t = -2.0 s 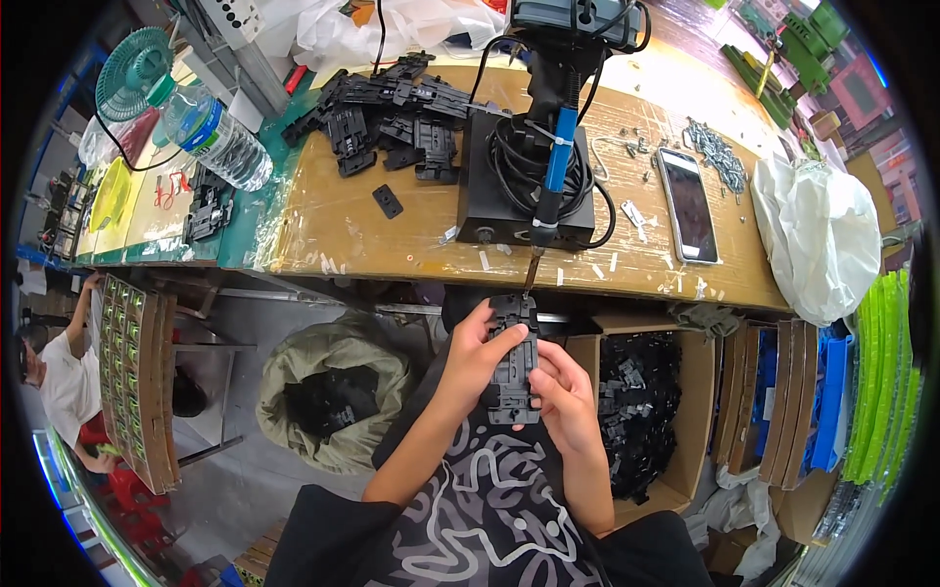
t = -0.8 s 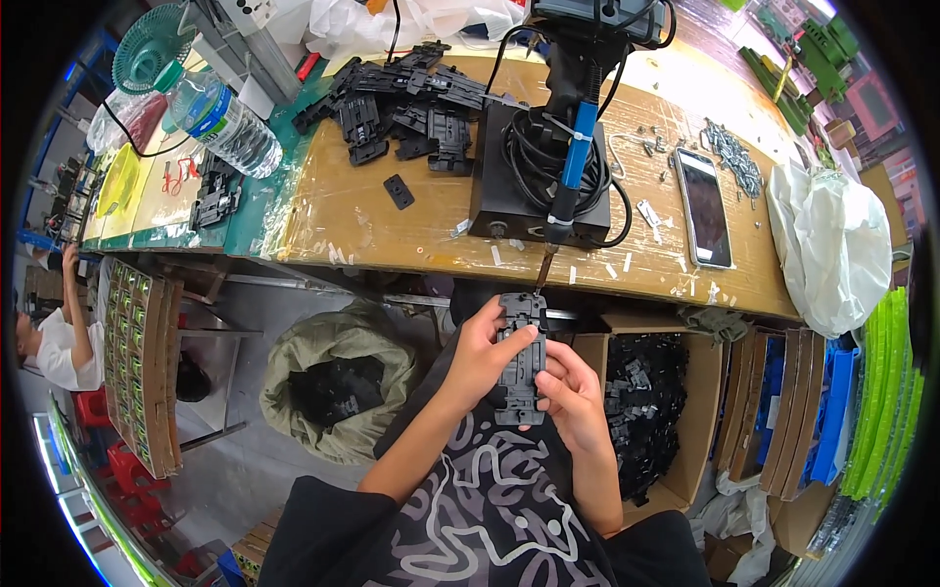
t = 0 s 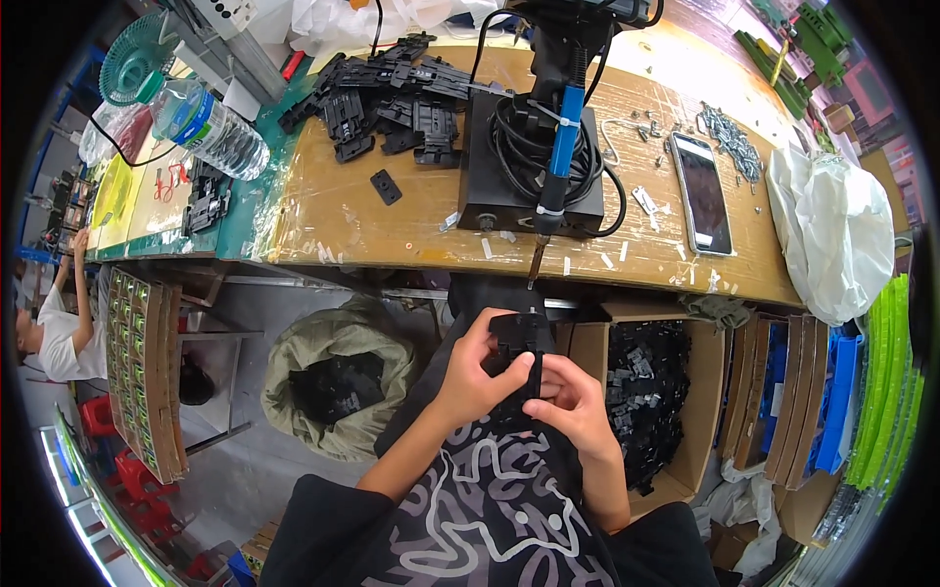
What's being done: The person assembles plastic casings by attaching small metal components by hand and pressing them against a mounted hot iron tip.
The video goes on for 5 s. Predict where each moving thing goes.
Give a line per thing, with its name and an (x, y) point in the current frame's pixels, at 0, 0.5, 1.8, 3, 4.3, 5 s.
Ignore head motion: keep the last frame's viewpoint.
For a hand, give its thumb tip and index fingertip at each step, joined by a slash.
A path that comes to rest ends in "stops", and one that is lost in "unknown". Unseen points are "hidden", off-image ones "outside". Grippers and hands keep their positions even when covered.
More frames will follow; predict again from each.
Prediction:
black plastic casing: (520, 357) (522, 377) hidden hidden hidden hidden
black plastic casing: hidden hidden (337, 81) (366, 193) (507, 316) (530, 350)
small metal clip: hidden hidden hidden (769, 184) (594, 294) (601, 332)
left hand: (531, 358)/(520, 323) (537, 377)/(534, 318) (350, 81)/(317, 69) (312, 181)/(305, 161) (459, 345)/(407, 316) (446, 376)/(457, 330)
right hand: (528, 406)/(528, 358) (533, 425)/(533, 370) (767, 263)/(774, 251) (768, 199)/(774, 190) (602, 301)/(615, 283) (600, 340)/(599, 327)

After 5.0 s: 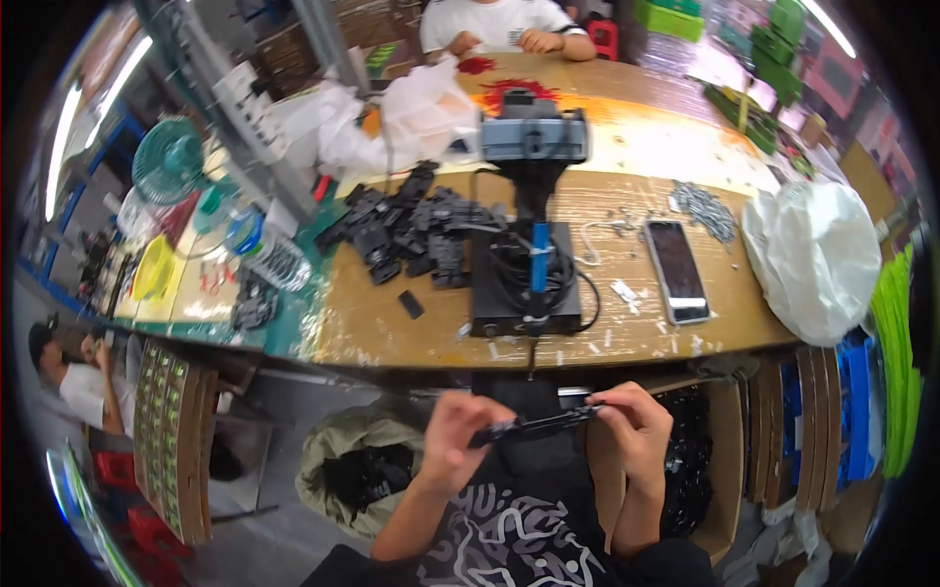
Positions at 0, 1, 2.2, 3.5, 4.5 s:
black plastic casing: (535, 426) (520, 442) (526, 429) (531, 428) (601, 419)
left hand: (468, 445)/(476, 413) (520, 409)/(521, 401) (524, 396)/(528, 383) (529, 393)/(533, 380) (471, 373)/(468, 372)
right hand: (595, 414)/(592, 404) (538, 453)/(536, 440) (545, 434)/(544, 423) (549, 432)/(549, 422) (614, 420)/(618, 414)

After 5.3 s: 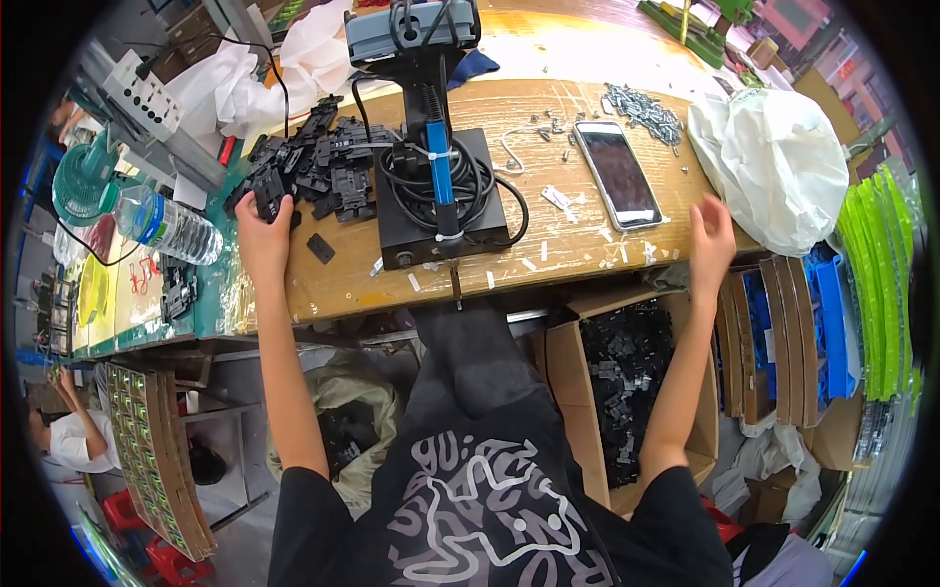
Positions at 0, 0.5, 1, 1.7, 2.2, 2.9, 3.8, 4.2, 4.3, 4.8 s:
black plastic casing: (269, 191) (259, 194) (242, 271) (442, 364) (481, 376) (486, 388) (465, 427) (441, 412) (446, 407) (463, 369)
small metal clip: hidden hidden hidden (534, 300) (500, 363) (501, 374) (508, 385) hidden hidden hidden
left hand: (284, 199)/(249, 197) (265, 201)/(254, 198) (226, 294)/(214, 269) (462, 364)/(429, 315) (510, 393)/(498, 356) (503, 401)/(498, 368) (481, 394)/(497, 383) (468, 370)/(486, 369) (466, 357)/(478, 354) (459, 325)/(459, 321)
right hand: (695, 207)/(703, 200) (677, 155)/(682, 153) (686, 159)/(685, 153) (545, 304)/(547, 289) (510, 363)/(508, 351) (515, 373)/(511, 360) (511, 388)/(504, 379) (495, 366)/(490, 358) (494, 359)/(489, 346) (484, 385)/(479, 360)

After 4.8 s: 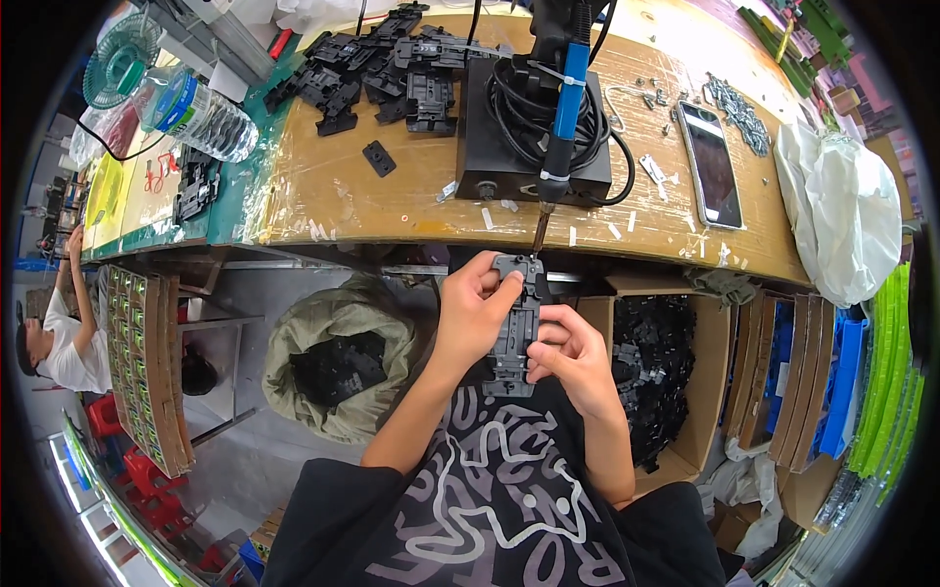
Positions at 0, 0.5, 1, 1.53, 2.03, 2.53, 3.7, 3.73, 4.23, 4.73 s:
left hand: (518, 275)/(517, 271) (520, 278)/(521, 271) (518, 277)/(521, 271) (519, 273)/(518, 269) (515, 267)/(516, 264) (518, 267)/(518, 270) (519, 265)/(522, 259) (519, 265)/(522, 258) (518, 277)/(519, 274) (513, 297)/(524, 299)

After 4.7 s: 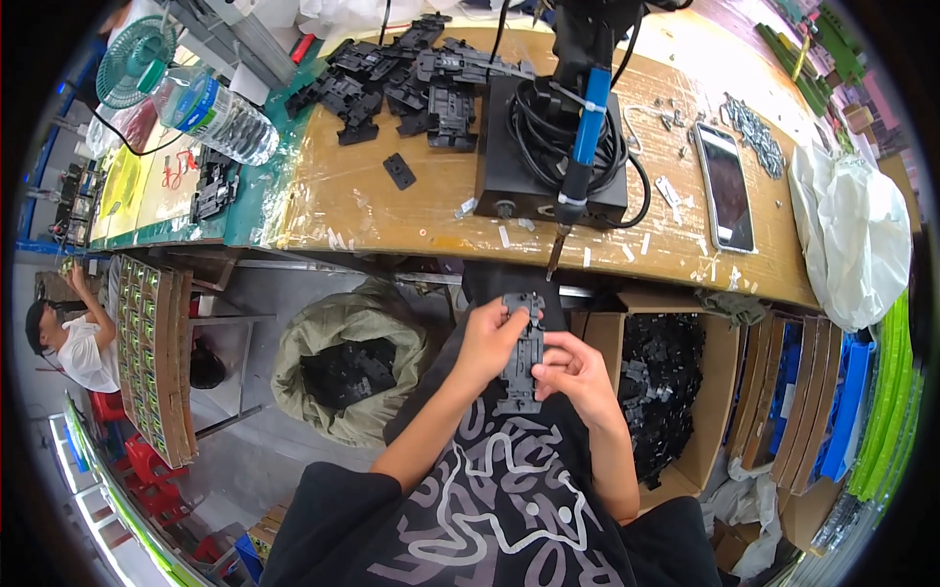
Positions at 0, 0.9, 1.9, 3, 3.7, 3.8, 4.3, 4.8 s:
black plastic casing: (521, 354) (534, 335) hidden hidden hidden hidden hidden hidden
black plastic casing: hidden hidden hidden (336, 103) (322, 105) (320, 103) (309, 105) (280, 147)
left hand: (524, 310)/(535, 312) (534, 283)/(544, 289) (354, 171)/(353, 166) (356, 129)/(343, 115) (329, 129)/(319, 121) (325, 130)/(316, 124) (307, 134)/(294, 130) (253, 168)/(242, 163)
right hand: (538, 372)/(534, 344) (549, 368)/(549, 318) (665, 370)/(673, 377) (748, 161)/(756, 155) (746, 151)/(750, 152) (749, 152)/(753, 153) (758, 159)/(761, 159) (765, 159)/(764, 149)

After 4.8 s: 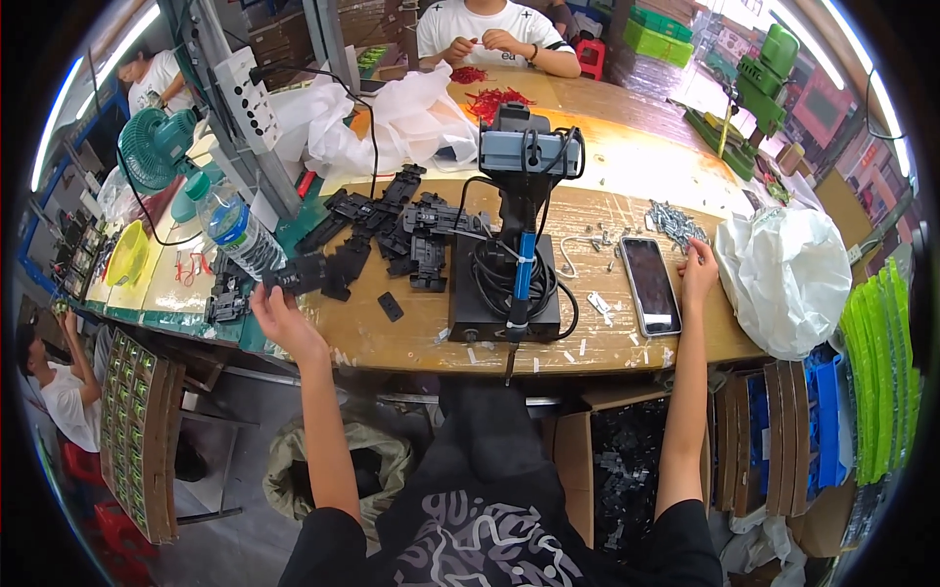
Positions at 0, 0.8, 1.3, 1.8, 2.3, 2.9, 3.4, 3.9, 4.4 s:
black plastic casing: (295, 276) (443, 408) (512, 435) (526, 431) (520, 450) (489, 479) (503, 441) stops
small metal clip: (689, 242) (637, 308) (565, 384) (541, 421) (541, 441) hidden hidden hidden hidden
left hand: (273, 290)/(262, 283) (445, 392)/(422, 356) (522, 428)/(510, 407) (531, 447)/(525, 429) (526, 463)/(526, 446) (519, 437)/(533, 436) (499, 396)/(500, 397) stops
right hand: (692, 247)/(690, 239) (694, 260)/(694, 255) (574, 392)/(576, 380) (549, 421)/(554, 410) (551, 440)/(547, 428) (536, 439)/(534, 433) (517, 449)/(514, 430) stops

